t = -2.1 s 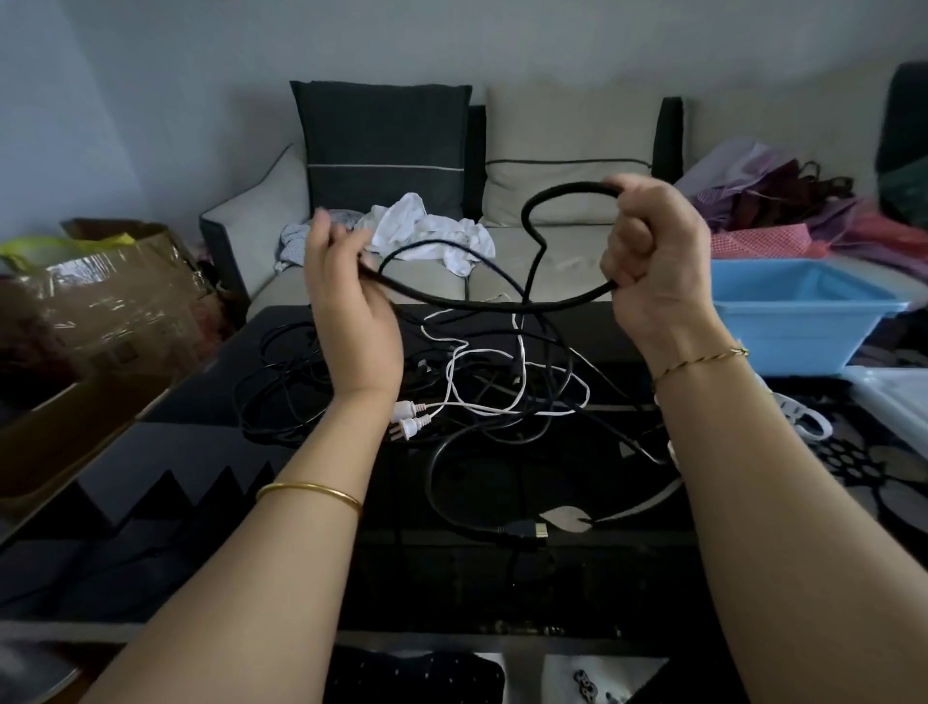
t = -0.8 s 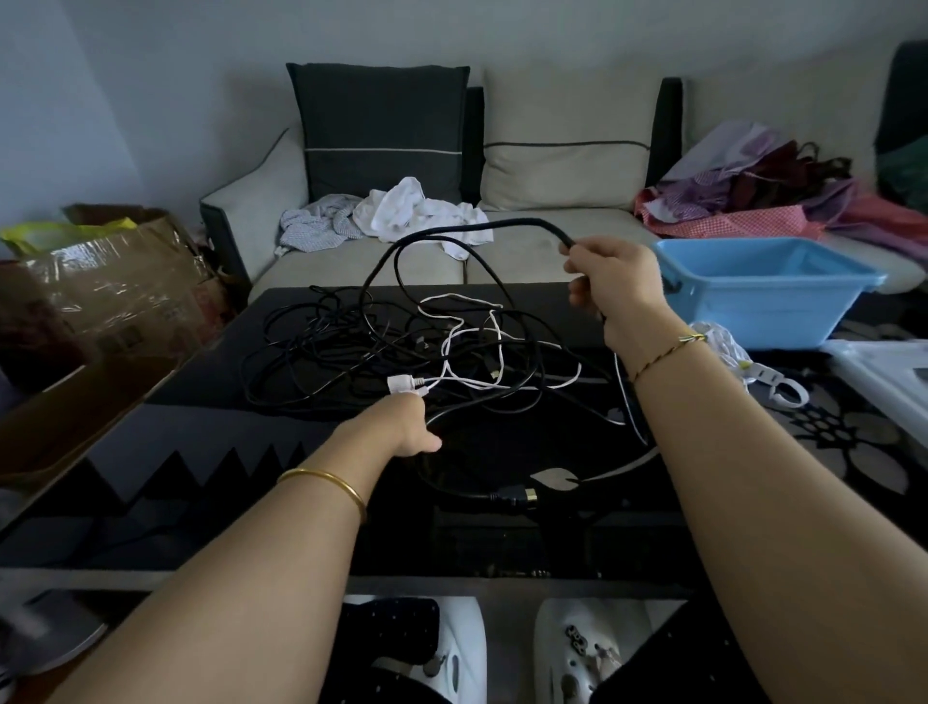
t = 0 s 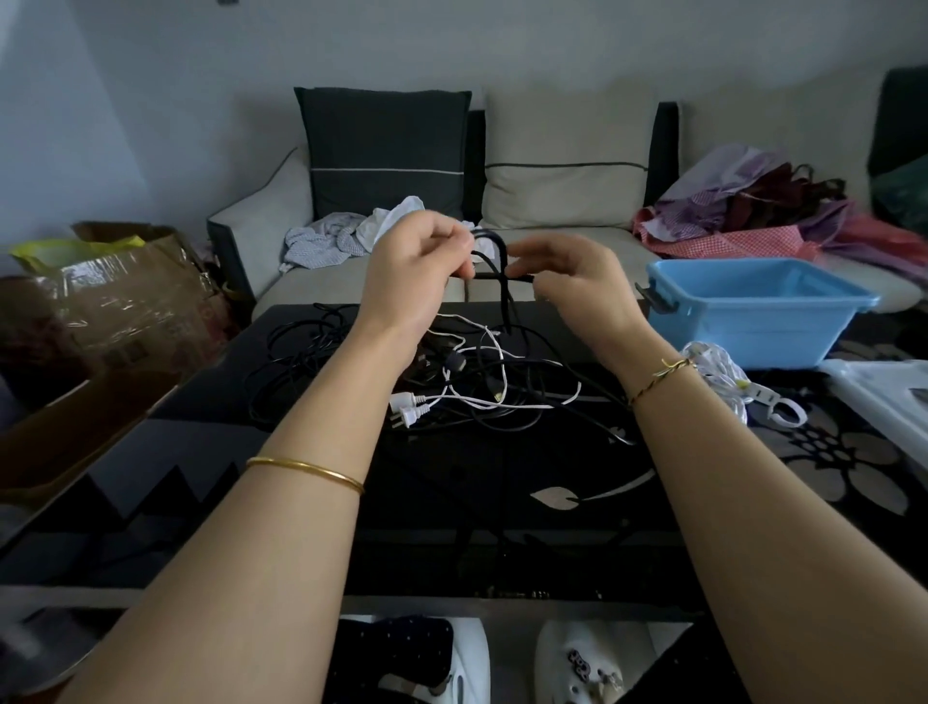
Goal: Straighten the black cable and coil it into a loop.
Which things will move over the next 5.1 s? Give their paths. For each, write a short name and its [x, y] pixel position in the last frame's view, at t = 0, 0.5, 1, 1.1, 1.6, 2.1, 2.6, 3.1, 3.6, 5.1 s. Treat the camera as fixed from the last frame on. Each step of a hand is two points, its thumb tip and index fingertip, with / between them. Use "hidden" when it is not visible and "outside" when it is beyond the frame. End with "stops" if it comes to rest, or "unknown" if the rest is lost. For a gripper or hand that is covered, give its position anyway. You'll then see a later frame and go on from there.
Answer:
thick black HDMI cable: [502, 276] [550, 256] [584, 210] [592, 211] [575, 239] [523, 211] [477, 289] [479, 314] [520, 272] [481, 297]
left hand: [462, 237]/[473, 245] [488, 216]/[499, 220] [453, 358]/[463, 353] [461, 370]/[471, 360] [550, 279]/[577, 346] [421, 206]/[474, 256] [408, 208]/[426, 193] [449, 210]/[430, 168] [505, 271]/[478, 311] [441, 190]/[453, 208]
right hand: [541, 285]/[510, 248] [534, 265]/[531, 286] [626, 204]/[606, 207] [634, 201]/[614, 199] [621, 245]/[607, 213] [595, 290]/[591, 287] [527, 349]/[520, 342] [510, 337]/[504, 344] [540, 275]/[551, 267] [479, 339]/[477, 336]

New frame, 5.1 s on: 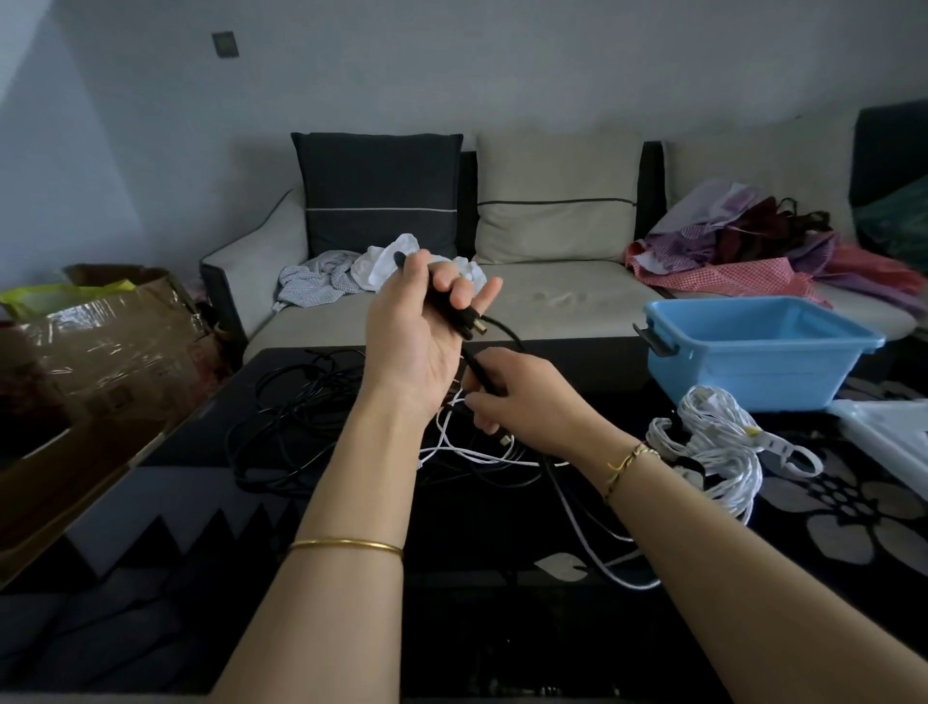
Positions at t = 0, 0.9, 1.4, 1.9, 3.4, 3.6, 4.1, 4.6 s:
thick black HDMI cable: [476, 356] [428, 292] [501, 350] [476, 351] [516, 401] [511, 412] [503, 390] [498, 385]
left hand: [431, 248]/[443, 267] [455, 305]/[436, 282] [492, 352]/[447, 393] [420, 276]/[480, 302] [528, 375]/[493, 394] [495, 371]/[491, 404] [436, 293]/[458, 325] [457, 308]/[484, 327]
right hand: [474, 397]/[471, 394] [489, 369]/[476, 352] [513, 330]/[537, 334] [506, 365]/[510, 382] [512, 342]/[544, 334] [524, 358]/[543, 349] [541, 400]/[566, 360] [563, 357]/[541, 363]

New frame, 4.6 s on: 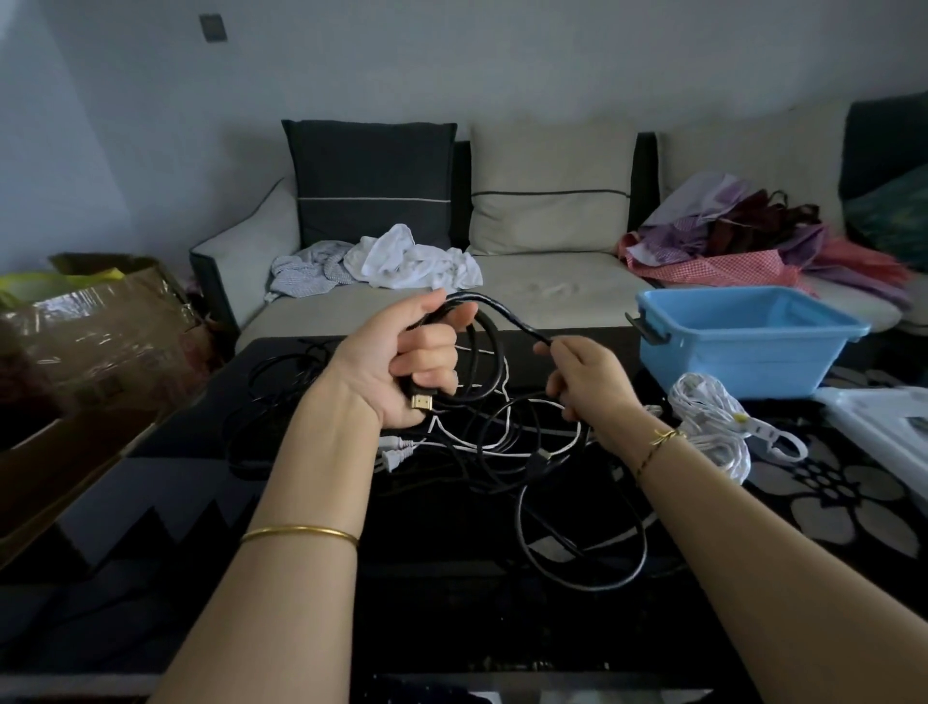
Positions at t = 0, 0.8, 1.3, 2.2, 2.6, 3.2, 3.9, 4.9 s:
thick black HDMI cable: [493, 370] [498, 370] [495, 303] [470, 137] [457, 145] [471, 111] [473, 76] [473, 12]
left hand: [452, 292]/[479, 311] [466, 252]/[465, 255] [491, 311]/[488, 277] [467, 156]/[454, 185] [439, 56]/[434, 84] outside outside [524, 56]/[499, 58]
right hand: [557, 343]/[535, 350] [510, 440]/[506, 435] [533, 374]/[531, 366] [482, 149]/[477, 63] [542, 144]/[518, 125] [598, 292]/[587, 295] [499, 227]/[496, 231] [511, 162]/[519, 158]

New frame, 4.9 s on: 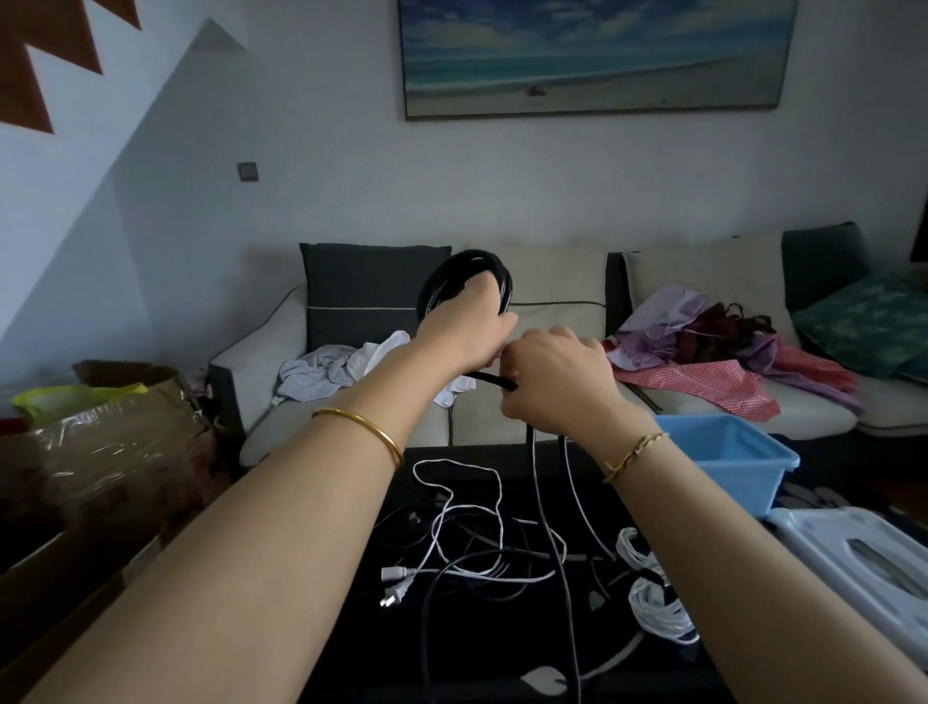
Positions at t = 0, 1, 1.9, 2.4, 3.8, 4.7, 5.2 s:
thick black HDMI cable: [471, 290] [483, 382] [446, 377] [460, 383] [458, 322] [459, 430] [480, 371]
left hand: [505, 310]/[488, 311] [497, 389]/[459, 385] [466, 329]/[452, 327] [484, 333]/[479, 355] [484, 307]/[481, 328] [518, 398]/[479, 424] [486, 315]/[481, 336]
right hand: [498, 384]/[503, 378] [500, 389]/[514, 347] [499, 370]/[491, 395] [503, 353]/[496, 365] [491, 418]/[491, 432] [527, 356]/[527, 344] [524, 460]/[525, 456]

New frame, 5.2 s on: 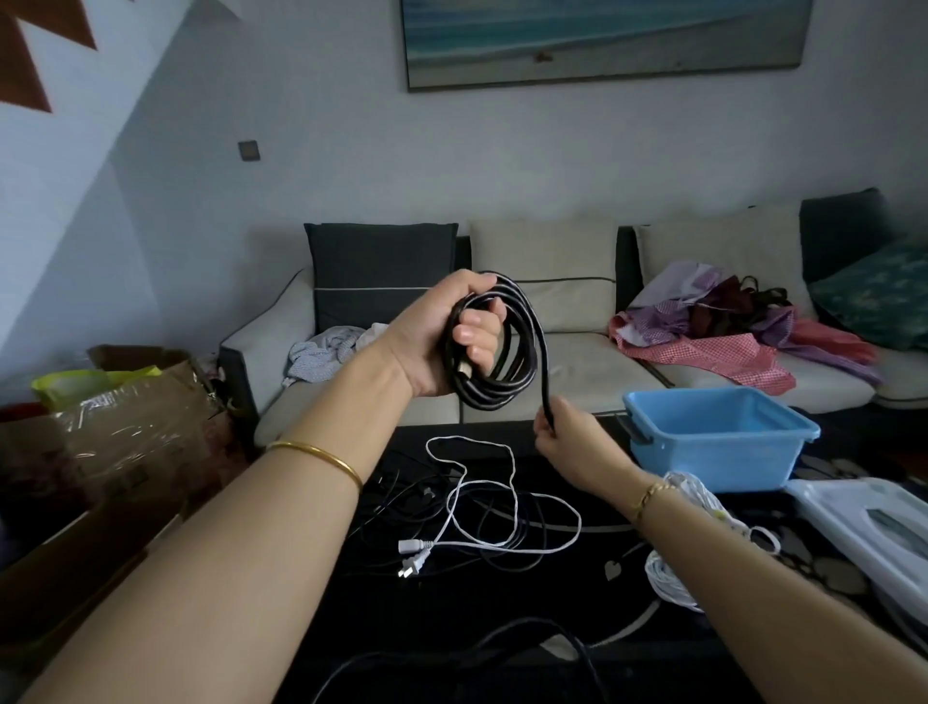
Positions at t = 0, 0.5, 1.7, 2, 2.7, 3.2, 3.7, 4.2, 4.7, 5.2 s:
thick black HDMI cable: [496, 343] [482, 344] [514, 408] [522, 391] [508, 343] [474, 366] [510, 399] [537, 422] [537, 405] [512, 449]
left hand: [502, 282]/[499, 304] [477, 277]/[472, 293] [557, 369]/[542, 402] [554, 348]/[547, 384] [505, 274]/[498, 297] [494, 313]/[495, 353] [538, 332]/[538, 394] [544, 366]/[553, 410] [526, 341]/[542, 374] [502, 365]/[508, 396]
right hand: [541, 432]/[541, 429] [517, 457]/[503, 454] [560, 343]/[565, 328] [568, 331]/[569, 326] [511, 459]/[509, 450] [535, 409]/[542, 420] [547, 364]/[552, 353] [570, 347]/[584, 375] [536, 472]/[527, 499] [550, 522]/[560, 543]

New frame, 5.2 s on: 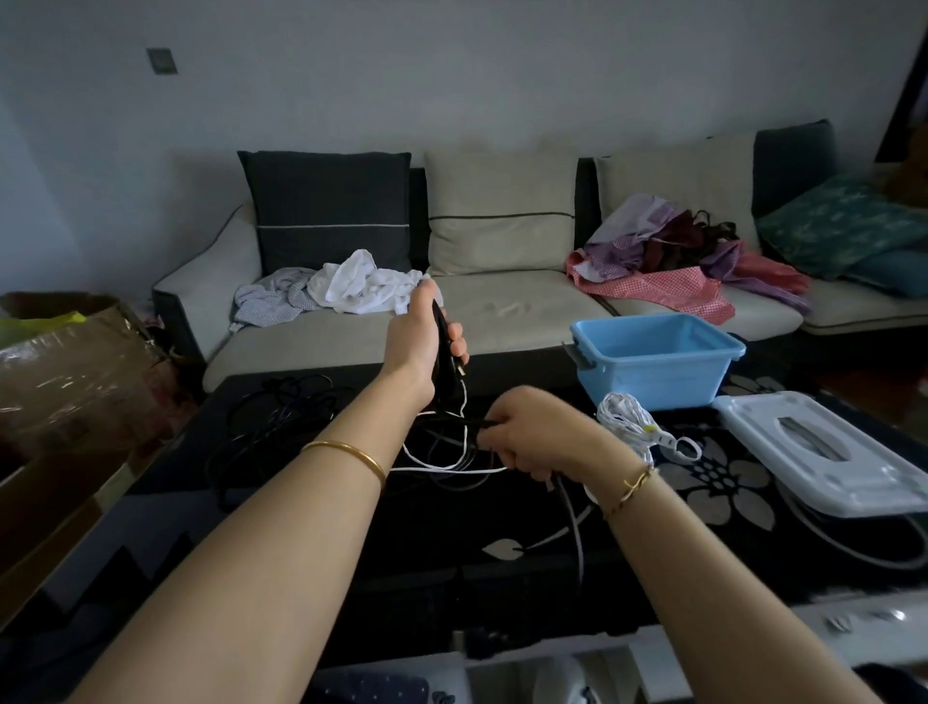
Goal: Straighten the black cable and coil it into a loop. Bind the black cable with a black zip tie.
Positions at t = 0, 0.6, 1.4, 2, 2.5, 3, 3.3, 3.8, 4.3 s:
thick black HDMI cable: [447, 370] [477, 394] [508, 428] [531, 444] [565, 456] [614, 466] [637, 471] [632, 438] [630, 439]
left hand: [437, 286]/[443, 318] [489, 323]/[497, 379] [486, 365]/[506, 402] [510, 399]/[533, 411] [564, 388]/[546, 411] [609, 394]/[605, 417] [631, 400]/[627, 420] [613, 375]/[609, 391] [609, 376]/[608, 394]
right hand: [484, 437]/[494, 456] [501, 316]/[514, 314] [511, 394]/[498, 386] [536, 419]/[535, 421] [562, 428]/[565, 425] [615, 434]/[619, 427] [624, 439]/[626, 437] [736, 435]/[714, 413] [709, 434]/[693, 429]

